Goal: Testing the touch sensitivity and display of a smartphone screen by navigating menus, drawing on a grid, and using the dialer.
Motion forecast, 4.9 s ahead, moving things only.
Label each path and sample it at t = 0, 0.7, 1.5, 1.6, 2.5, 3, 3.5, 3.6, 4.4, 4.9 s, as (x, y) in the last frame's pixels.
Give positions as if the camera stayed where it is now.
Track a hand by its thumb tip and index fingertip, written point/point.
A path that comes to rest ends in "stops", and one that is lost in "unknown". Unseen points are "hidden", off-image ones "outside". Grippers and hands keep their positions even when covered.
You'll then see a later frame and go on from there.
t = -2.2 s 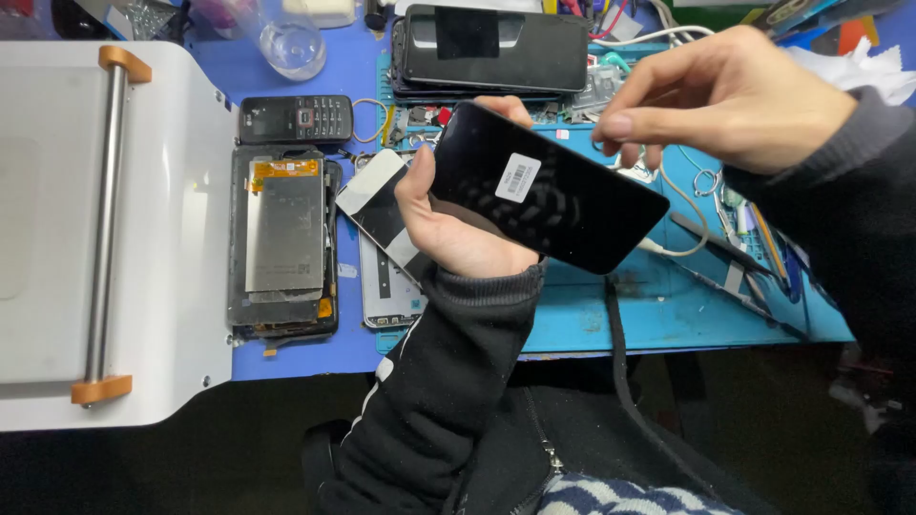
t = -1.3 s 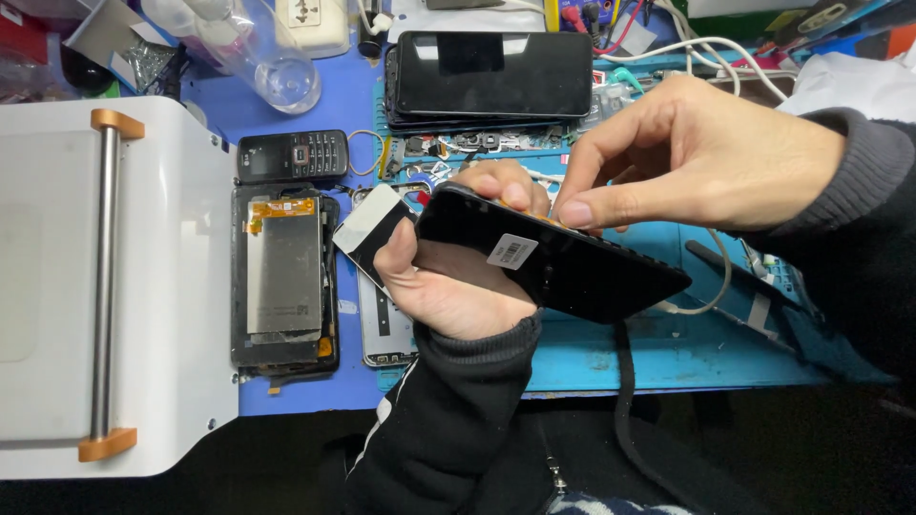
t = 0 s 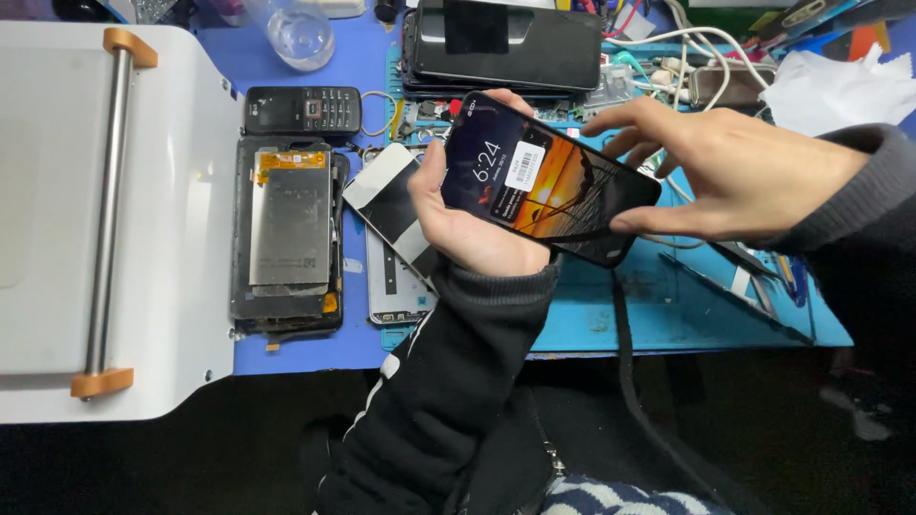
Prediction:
black smartphone with barcode sticker: (551, 179) (539, 175) (551, 176) (561, 178) (587, 189) (583, 194) (577, 194) (573, 191) (567, 186) (570, 194)
left hand: (427, 146)/(496, 97) (426, 138)/(486, 89) (431, 142)/(499, 98) (438, 144)/(522, 106) (445, 161)/(540, 139) (447, 154)/(536, 134) (445, 152)/(532, 130) (444, 152)/(526, 126) (444, 150)/(526, 117) (444, 154)/(529, 128)
right hand: (626, 231)/(600, 125) (622, 225)/(582, 98) (623, 128)/(607, 110) (611, 123)/(597, 121) (601, 162)/(597, 175) (604, 164)/(593, 169) (597, 159)/(592, 163) (594, 151)/(588, 156) (594, 139)/(589, 146) (595, 149)/(592, 161)

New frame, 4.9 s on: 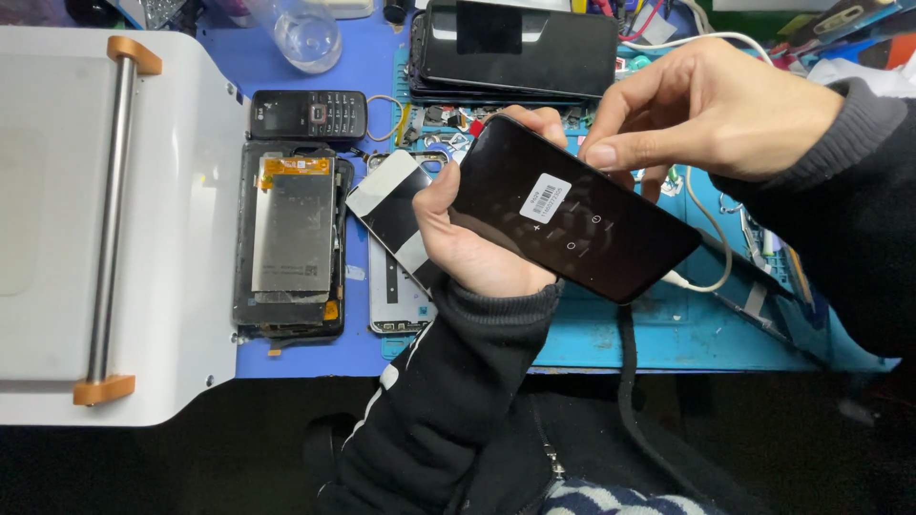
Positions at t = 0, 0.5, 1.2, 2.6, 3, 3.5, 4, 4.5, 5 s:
black smartphone with barcode sticker: (572, 209) (570, 206) (571, 208) (564, 205) (554, 197) (550, 195) (549, 195) (546, 195) (540, 196)
left hand: (440, 166)/(530, 141) (440, 165)/(532, 143) (442, 164)/(531, 144) (433, 165)/(518, 132) (431, 158)/(500, 116) (428, 155)/(491, 102) (430, 155)/(490, 107) (431, 158)/(499, 120) (424, 153)/(484, 107)
right hand: (600, 161)/(598, 171) (599, 158)/(597, 168) (599, 159)/(603, 170) (595, 152)/(591, 157) (639, 263)/(592, 152) (649, 255)/(612, 131) (593, 172)/(578, 101) (564, 198)/(541, 111) (652, 239)/(627, 188)

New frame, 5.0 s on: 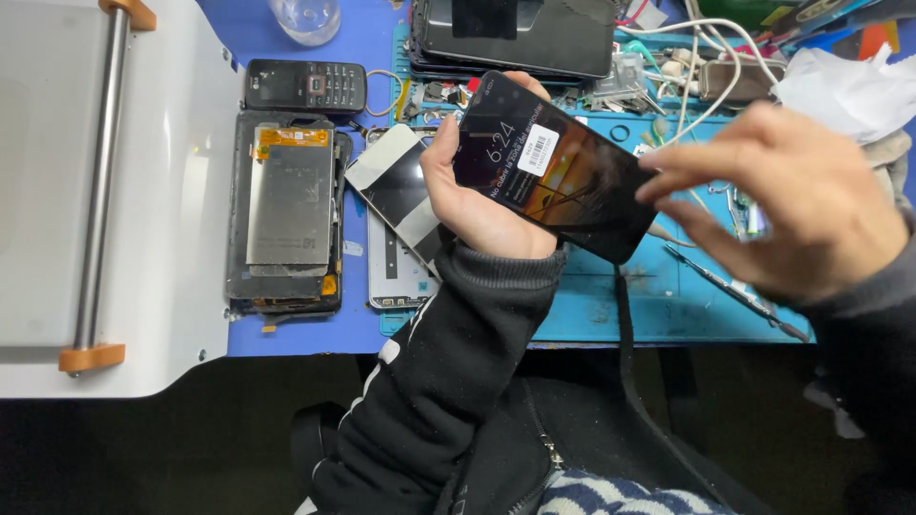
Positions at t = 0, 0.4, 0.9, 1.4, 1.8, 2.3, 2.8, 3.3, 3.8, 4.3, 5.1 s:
black smartphone with barcode sticker: (560, 167) (565, 165) (570, 160) (583, 163) (598, 168) (606, 175) (612, 170) (606, 178) (595, 173) (597, 176) (595, 166)
left hand: (444, 121)/(506, 76) (448, 118)/(523, 80) (453, 118)/(534, 84) (456, 121)/(549, 87) (471, 122)/(553, 108) (473, 129)/(555, 114) (477, 126)/(561, 112) (479, 123)/(572, 108) (472, 118)/(564, 100) (477, 117)/(569, 99) (469, 119)/(559, 96)
right hand: (671, 209)/(651, 154) (627, 226)/(598, 180) (632, 111)/(619, 100) (618, 123)/(610, 129) (631, 140)/(618, 142) (638, 140)/(619, 149) (634, 150)/(627, 156) (631, 141)/(620, 152) (621, 129)/(614, 141) (627, 133)/(615, 140) (641, 110)/(632, 121)

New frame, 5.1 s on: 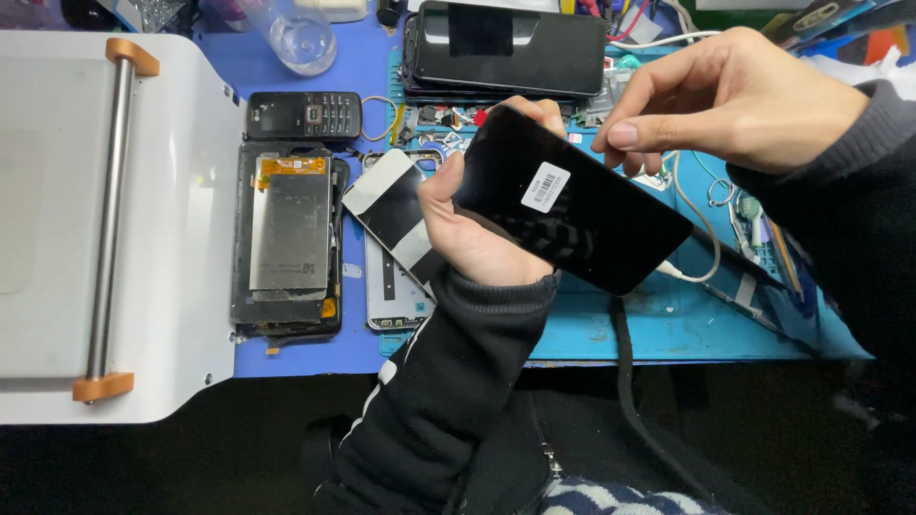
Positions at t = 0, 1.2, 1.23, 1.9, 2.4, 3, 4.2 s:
right hand: (622, 139)/(615, 148) (608, 163)/(601, 170) (609, 162)/(602, 170) (604, 160)/(599, 168) (603, 162)/(597, 171) (604, 157)/(599, 168) (602, 153)/(599, 166)

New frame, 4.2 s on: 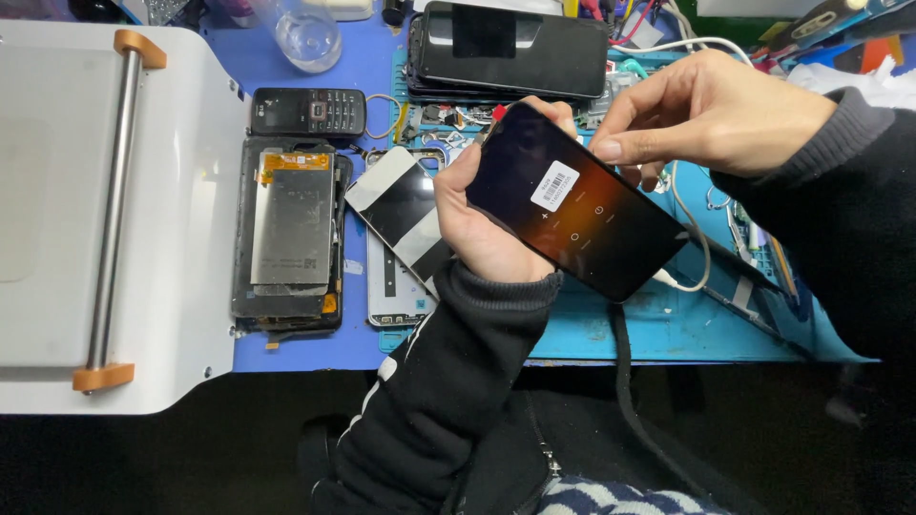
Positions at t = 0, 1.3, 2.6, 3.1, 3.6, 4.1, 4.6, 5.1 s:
black smartphone with barcode sticker: (578, 200) (562, 192) (556, 187) (555, 187) (575, 190) (566, 186) stops
left hand: (466, 150)/(544, 127) (450, 146)/(517, 117) (445, 140)/(519, 111) (448, 141)/(519, 108) (462, 148)/(540, 119) (456, 142)/(530, 107) (456, 137)/(533, 107) (457, 136)/(539, 112)
right hand: (608, 154)/(604, 167) (608, 172)/(583, 142) (626, 179)/(612, 138) (639, 229)/(613, 141) (627, 158)/(609, 149) (590, 163)/(579, 65) (620, 153)/(606, 84) (625, 140)/(607, 121)

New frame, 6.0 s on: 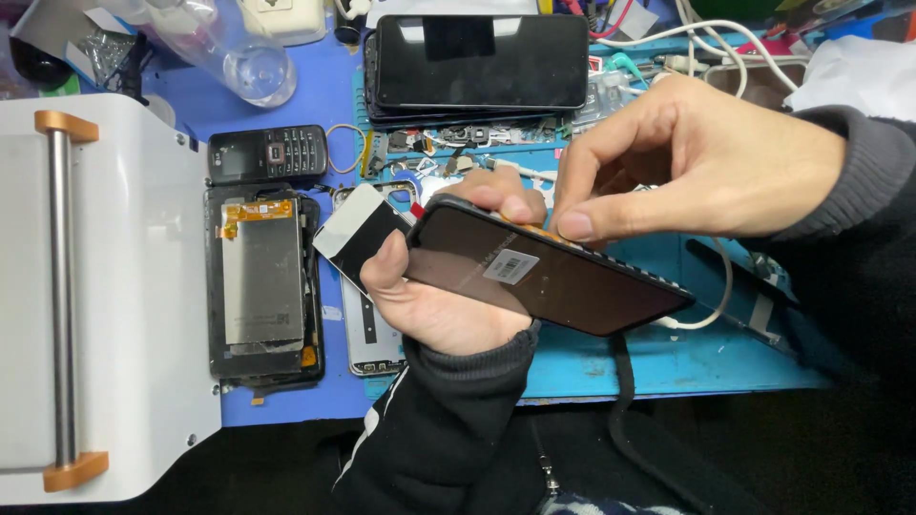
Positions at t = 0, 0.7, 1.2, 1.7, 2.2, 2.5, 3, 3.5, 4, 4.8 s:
black smartphone with barcode sticker: (545, 269) (544, 266) (541, 262) (539, 263) (518, 248) (510, 247) (511, 251) stops
left hand: (381, 242)/(491, 217) (381, 235)/(485, 206) (389, 226)/(481, 198) (389, 230)/(480, 205) (383, 206)/(447, 155) (380, 208)/(445, 158) (382, 209)/(450, 171) (383, 210)/(447, 170) (382, 209)/(442, 161) (391, 217)/(466, 182)
right hand: (575, 234)/(570, 237) (571, 224)/(569, 225) (572, 208)/(570, 213) (571, 204)/(567, 215) (591, 202)/(567, 169) (607, 311)/(557, 186) (582, 244)/(541, 131) (554, 209)/(539, 127) (579, 284)/(531, 166) (577, 189)/(568, 161)

